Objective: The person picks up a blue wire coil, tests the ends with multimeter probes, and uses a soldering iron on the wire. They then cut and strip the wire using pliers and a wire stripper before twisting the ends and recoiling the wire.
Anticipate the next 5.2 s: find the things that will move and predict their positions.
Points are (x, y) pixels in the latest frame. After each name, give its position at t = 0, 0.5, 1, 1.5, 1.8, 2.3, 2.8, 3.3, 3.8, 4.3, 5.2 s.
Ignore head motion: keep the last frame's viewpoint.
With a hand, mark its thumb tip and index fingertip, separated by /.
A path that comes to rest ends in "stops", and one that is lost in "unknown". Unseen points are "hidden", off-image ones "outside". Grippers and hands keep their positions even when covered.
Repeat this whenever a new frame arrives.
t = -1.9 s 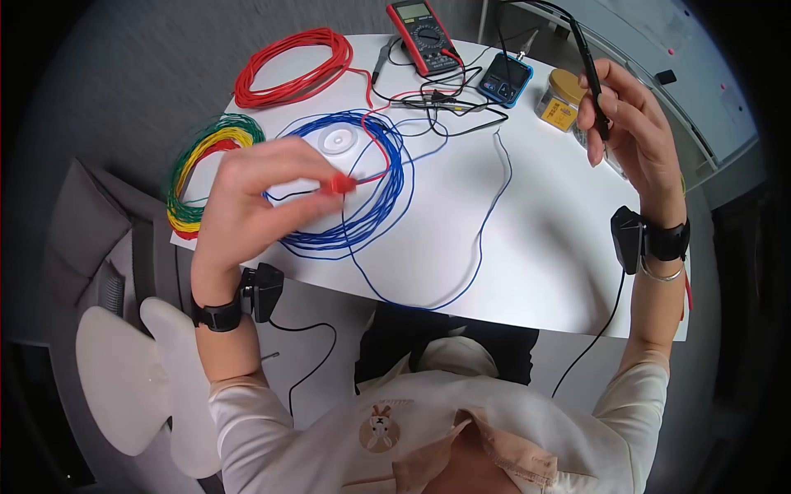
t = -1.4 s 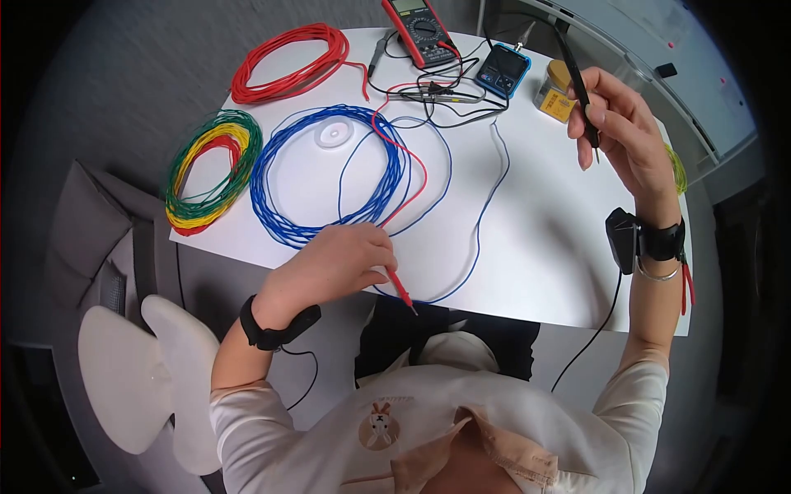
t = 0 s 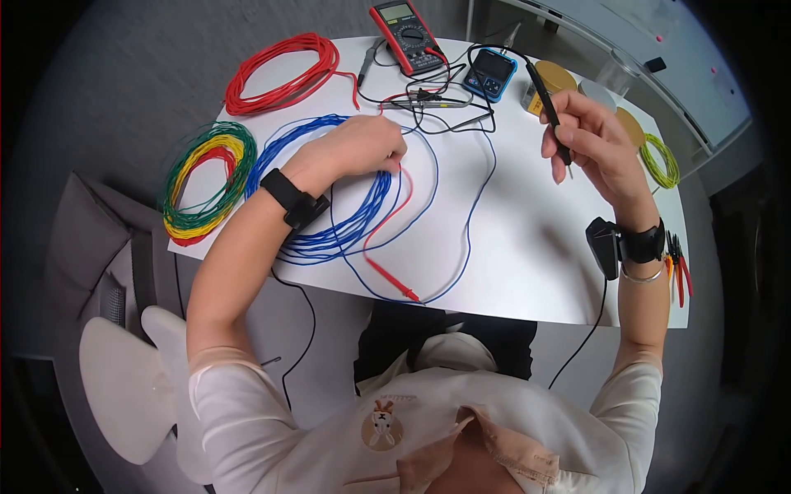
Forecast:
red multimeter probe with lead: (391, 279) (428, 136) (405, 129) (465, 156) (500, 134) (467, 184) (492, 152) (461, 118) (482, 159) (566, 107) hidden
black multimeter probe with lead: (551, 117) (436, 83) (595, 17) (538, 32) (557, 49) (575, 42) (572, 54) (534, 134) (506, 154) (557, 100) hidden
left hand: (394, 165)/(388, 156) (383, 62)/(380, 61) (380, 27)/(390, 31) (484, 55)/(488, 43) (487, 32)/(496, 24) (520, 65)/(523, 71) (515, 89)/(508, 88) (495, 47)/(460, 51) (468, 30)/(444, 36) (393, 95)/(382, 86) (372, 69)/(366, 67)
right hand: (559, 124)/(548, 125) (442, 94)/(422, 103) (600, 1)/(569, 2) (554, 30)/(519, 43) (577, 54)/(548, 68) (585, 36)/(562, 47) (586, 58)/(564, 71) (570, 149)/(542, 100) (473, 83)/(468, 94) (522, 49)/(520, 71) (465, 98)/(464, 89)

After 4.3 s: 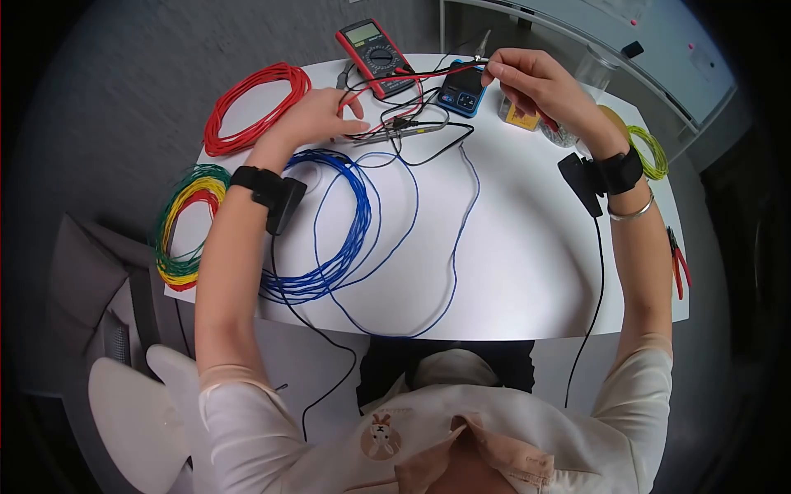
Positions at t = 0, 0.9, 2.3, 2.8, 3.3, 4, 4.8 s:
red multimeter probe with lead: (544, 119) hidden hidden hidden (441, 71) stops
black multimeter probe with lead: (534, 111) hidden hidden hidden hidden hidden (443, 64)
gray oscilloscope probe: (400, 132) (400, 132) (400, 132) (400, 132) (389, 118) (412, 114) (420, 117)
left hand: (363, 128)/(352, 118) (343, 98)/(337, 97) (368, 120)/(353, 100) (361, 120)/(349, 100) (370, 174)/(372, 154) (370, 186)/(367, 169) (392, 116)/(381, 113)
right hand: (490, 65)/(490, 89) (438, 122)/(436, 110) (416, 46)/(410, 46) (440, 54)/(431, 56) (404, 122)/(390, 113) (411, 99)/(420, 107) (435, 93)/(451, 103)

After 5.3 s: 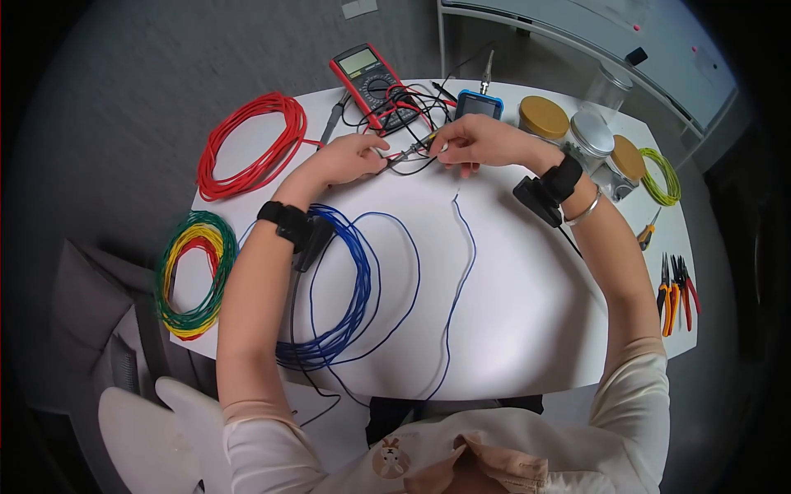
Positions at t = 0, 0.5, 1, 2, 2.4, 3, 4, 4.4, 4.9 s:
blue wire coil with loose end: (307, 287) (307, 287) (307, 287) (319, 301) (308, 290) (309, 270) stops
orange and black needle-nose pliers: (665, 293) (665, 293) (665, 293) (668, 299) (656, 281) (651, 278) (533, 224) (529, 231) (532, 232)
small orange-handled screwdriver: (646, 235) (646, 235) (646, 235) (646, 235) (646, 235) (639, 226) (631, 208) stops
left hand: (382, 163)/(386, 154) (415, 212)/(417, 195) (485, 313)/(469, 290) (528, 229)/(527, 220) (503, 229)/(505, 232) (492, 217)/(507, 221) (476, 200)/(489, 213) (486, 212)/(500, 224) (485, 210)/(500, 219)
right hand: (443, 158)/(440, 160) (583, 191)/(570, 187) (692, 310)/(685, 302) (672, 332)/(677, 325) (650, 302)/(662, 296) (653, 298)/(658, 275) (528, 255)/(527, 236) (525, 265)/(522, 243) (525, 265)/(525, 244)

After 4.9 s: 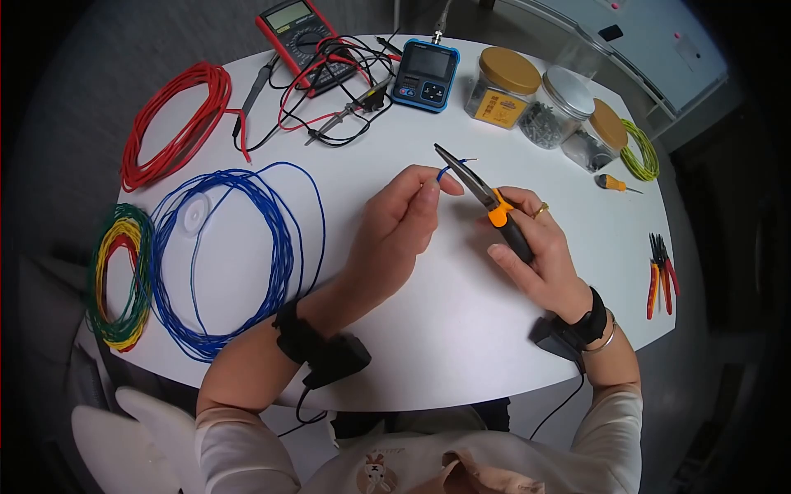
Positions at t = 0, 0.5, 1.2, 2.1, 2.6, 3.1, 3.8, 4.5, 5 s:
blue wire coil with loose end: (222, 264) (231, 264) (238, 260) (267, 261) (250, 261) (243, 267) (232, 273) (261, 272) (267, 281)
orange and black needle-nose pliers: (498, 207) (499, 208) (504, 229) (478, 235) (490, 235) (510, 234) (501, 232) (499, 227) (503, 223)
left hand: (433, 180)/(457, 192) (432, 177)/(455, 190) (455, 198)/(459, 229) (450, 195)/(458, 223) (451, 203)/(448, 234) (454, 209)/(462, 234) (454, 214)/(457, 243) (439, 192)/(450, 213) (454, 200)/(460, 227)
right hand: (491, 254)/(491, 224) (491, 250)/(501, 220) (499, 252)/(494, 219) (511, 266)/(494, 233) (510, 263)/(498, 236) (529, 263)/(506, 245) (500, 257)/(498, 236) (535, 249)/(531, 220) (662, 266)/(681, 248)

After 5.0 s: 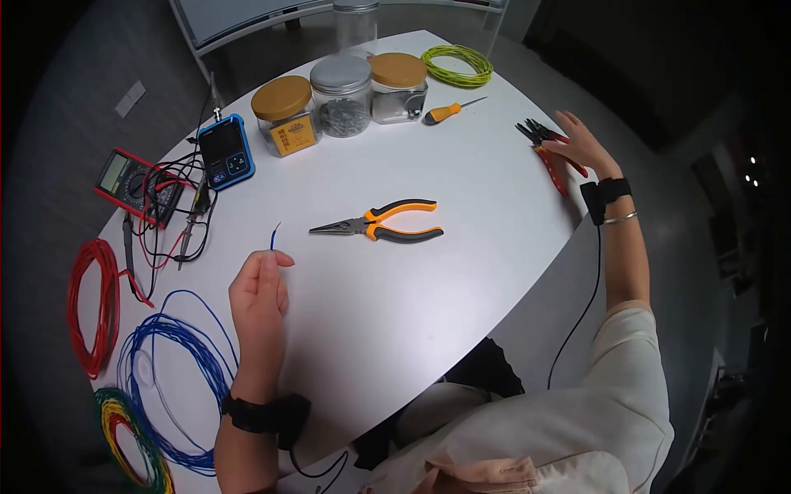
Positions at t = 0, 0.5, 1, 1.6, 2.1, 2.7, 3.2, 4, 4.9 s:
blue wire coil with loose end: (177, 391) (169, 398) (164, 403) (163, 391) (165, 393) (165, 393) (166, 393) (165, 391) hidden
red-handled diagonal cutters: (556, 141) (563, 132) (311, 231) (318, 235) (318, 232) (322, 235) stops
left hand: (267, 253)/(289, 267) (272, 256)/(293, 268) (248, 256)/(272, 265) (251, 255)/(276, 266) (261, 260)/(284, 270) stops
right hand: (544, 144)/(554, 114) (567, 138)/(569, 133) (330, 257)/(332, 224) (334, 256)/(334, 225) (333, 253)/(337, 227) (334, 256)/(342, 231) (339, 256)/(358, 236) (336, 257)/(333, 220) (340, 260)/(353, 232)

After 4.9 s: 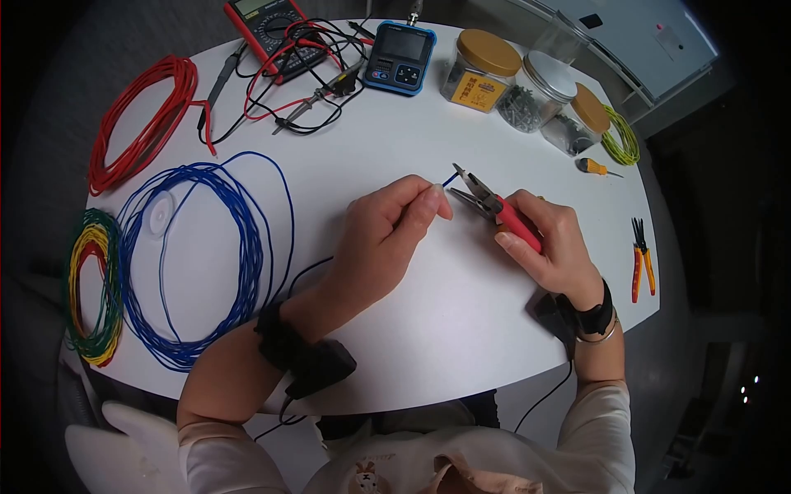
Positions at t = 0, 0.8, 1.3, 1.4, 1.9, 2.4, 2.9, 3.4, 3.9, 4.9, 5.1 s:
right hand: (495, 240)/(512, 222) (493, 242)/(505, 208) (492, 233)/(514, 204) (493, 235)/(514, 203) (491, 245)/(504, 217) (492, 241)/(507, 209) (491, 232)/(507, 197) (496, 236)/(512, 204) (491, 247)/(499, 222) (492, 241)/(500, 217) (491, 244)/(496, 225)

